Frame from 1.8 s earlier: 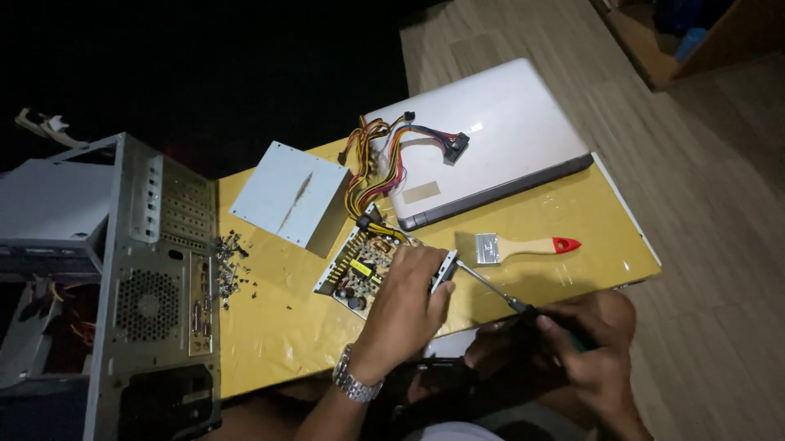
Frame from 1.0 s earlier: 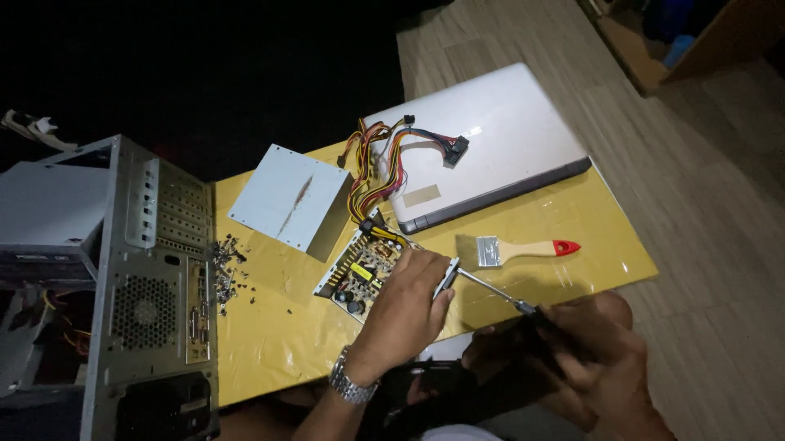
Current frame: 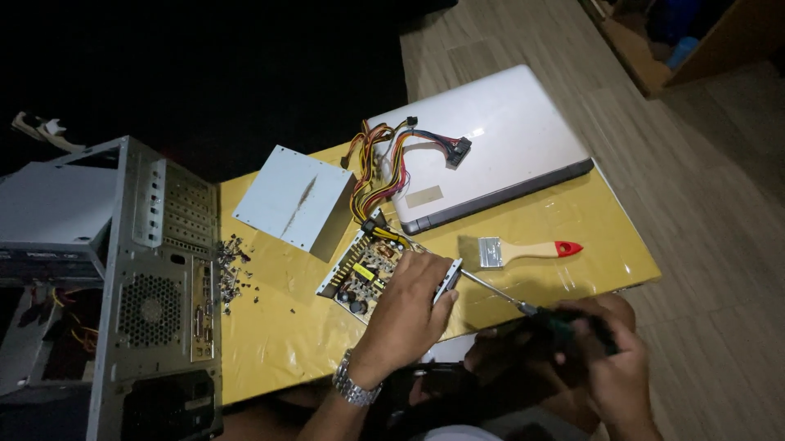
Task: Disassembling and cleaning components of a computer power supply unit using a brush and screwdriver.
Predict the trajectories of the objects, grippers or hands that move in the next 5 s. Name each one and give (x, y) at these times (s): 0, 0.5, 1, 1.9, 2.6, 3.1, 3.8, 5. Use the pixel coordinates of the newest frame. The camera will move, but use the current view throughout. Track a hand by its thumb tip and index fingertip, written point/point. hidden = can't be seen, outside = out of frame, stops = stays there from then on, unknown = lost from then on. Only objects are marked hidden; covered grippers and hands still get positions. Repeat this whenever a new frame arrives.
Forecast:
green-handled screwdriver: (537, 314) (534, 317) (536, 315) (537, 315) (540, 313) (533, 322) (532, 306) (496, 261)
right hand: (567, 326)/(561, 313) (560, 329)/(553, 319) (563, 327)/(557, 317) (563, 333)/(561, 314) (567, 333)/(565, 309) (552, 338)/(547, 322) (503, 325)/(503, 325) (468, 282)/(466, 284)

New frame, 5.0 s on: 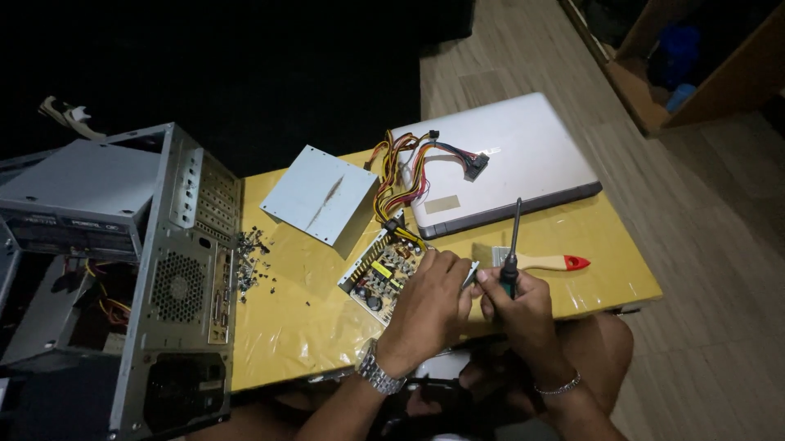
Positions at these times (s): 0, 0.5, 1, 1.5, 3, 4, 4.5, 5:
green-handled screwdriver: (510, 262) (514, 271) (494, 329) (467, 348) (556, 355) (524, 289) (524, 340) (504, 356)
open power supply unit with circuit board and cables: (400, 272) (398, 274) (400, 284) (400, 284) (398, 282) (404, 290) (392, 274) (402, 279)
left hand: (471, 289)/(470, 268) (470, 294)/(469, 264) (420, 375)/(427, 342) (287, 322)/(284, 315) (435, 293)/(448, 263) (421, 353)/(409, 305) (380, 310)/(370, 278) (411, 331)/(418, 297)
right hand: (483, 280)/(480, 283) (483, 288)/(482, 288) (471, 362)/(465, 354) (453, 380)/(446, 371) (534, 379)/(540, 362) (485, 310)/(503, 312) (523, 383)/(531, 335) (516, 399)/(516, 355)

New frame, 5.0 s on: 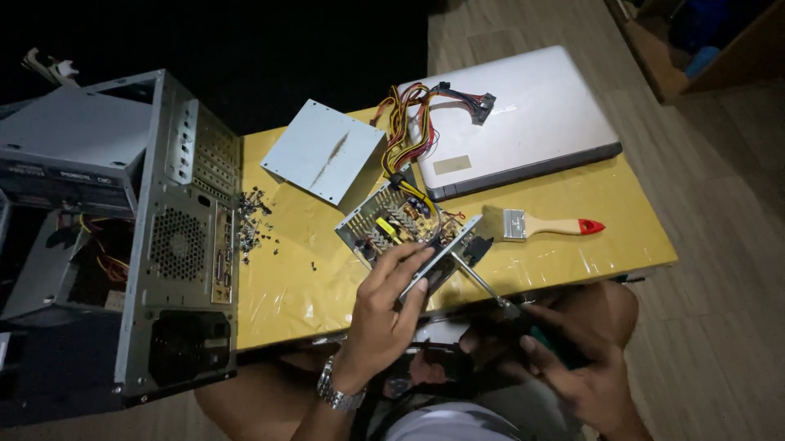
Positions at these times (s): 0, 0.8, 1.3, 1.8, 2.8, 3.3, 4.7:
left hand: (423, 284)/(431, 249) (444, 274)/(452, 244) (443, 271)/(452, 245) (445, 268)/(445, 245) (447, 271)/(448, 247) (450, 268)/(456, 247) (335, 281)/(331, 264)
right hand: (526, 355)/(527, 313) (534, 342)/(521, 313) (528, 328)/(516, 322) (524, 335)/(539, 310) (533, 337)/(541, 318) (535, 337)/(546, 314) (546, 328)/(538, 320)

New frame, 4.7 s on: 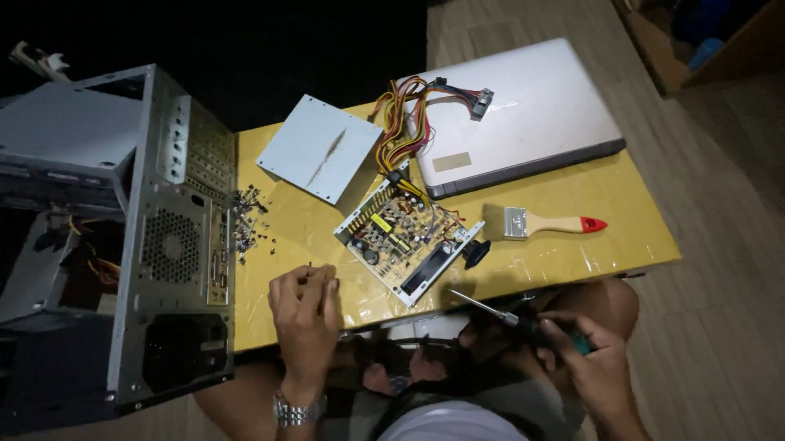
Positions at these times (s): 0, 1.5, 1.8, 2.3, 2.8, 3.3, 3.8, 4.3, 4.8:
green-handled screwdriver: (520, 323) (517, 309) (518, 310) (508, 311) (519, 307) (519, 306) (527, 310) (531, 313) (519, 342)
left hand: (335, 283)/(331, 267) (437, 271)/(420, 252) (437, 274)/(422, 255) (431, 271)/(415, 252) (434, 271)/(420, 252) (438, 276)/(423, 254) (440, 281)/(429, 256) (451, 285)/(417, 249) (428, 334)/(428, 313)
right hand: (549, 330)/(540, 321) (542, 328)/(533, 316) (552, 320)/(530, 322) (522, 339)/(525, 313) (530, 342)/(529, 310) (531, 329)/(536, 309) (540, 340)/(542, 322) (541, 336)/(548, 318) (538, 365)/(546, 350)

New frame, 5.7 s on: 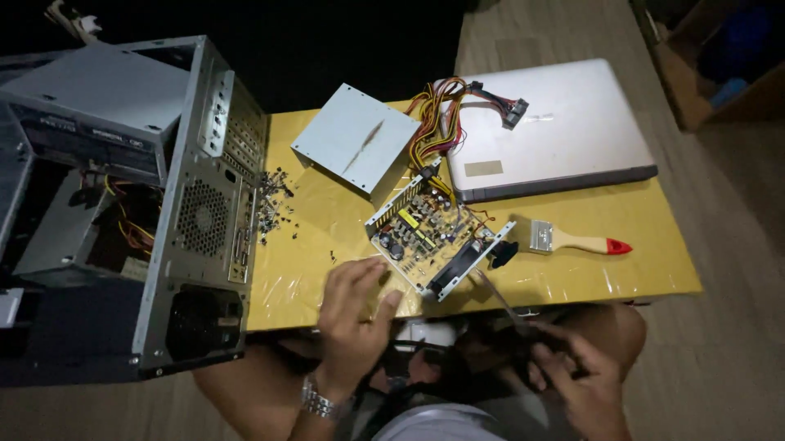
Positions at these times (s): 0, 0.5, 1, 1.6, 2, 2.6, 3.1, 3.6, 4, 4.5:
green-handled screwdriver: (527, 331) (511, 315) (514, 321) (516, 328) (491, 311) (483, 319) (483, 309) (475, 288) (499, 315) (521, 299)
open power supply unit with circuit board and cables: (437, 236) (433, 240) (419, 235) (402, 249) (394, 235) (405, 247) (407, 234) (409, 240) (421, 228) (417, 223)
left hand: (398, 287)/(387, 265) (465, 322)/(458, 288) (438, 295)/(445, 275) (419, 326)/(424, 292) (417, 314)/(417, 283) (425, 324)/(418, 278) (438, 321)/(429, 280) (426, 292)/(425, 260) (407, 218)/(410, 198) (395, 203)/(404, 190)
right hand: (543, 357)/(534, 329) (518, 344)/(514, 321) unknown

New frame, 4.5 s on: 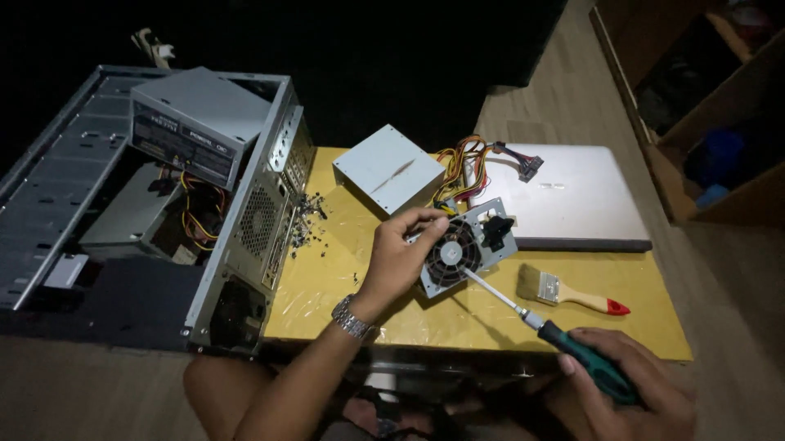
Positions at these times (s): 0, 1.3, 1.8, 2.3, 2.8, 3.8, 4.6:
green-handled screwdriver: (542, 327) (521, 357) (533, 352) (543, 343) (543, 346) (522, 358) (512, 385)
left hand: (443, 225)/(448, 217) (452, 238)/(452, 249) (460, 241)/(459, 254) (462, 240)/(463, 252) (464, 241)/(465, 254) (463, 290)/(461, 275) (436, 334)/(439, 333)
right hand: (563, 374)/(573, 340) (543, 380)/(528, 391) (552, 374)/(533, 367) (561, 367)/(554, 356) (554, 379)/(561, 361) (525, 379)/(534, 364) (522, 408)/(531, 386)

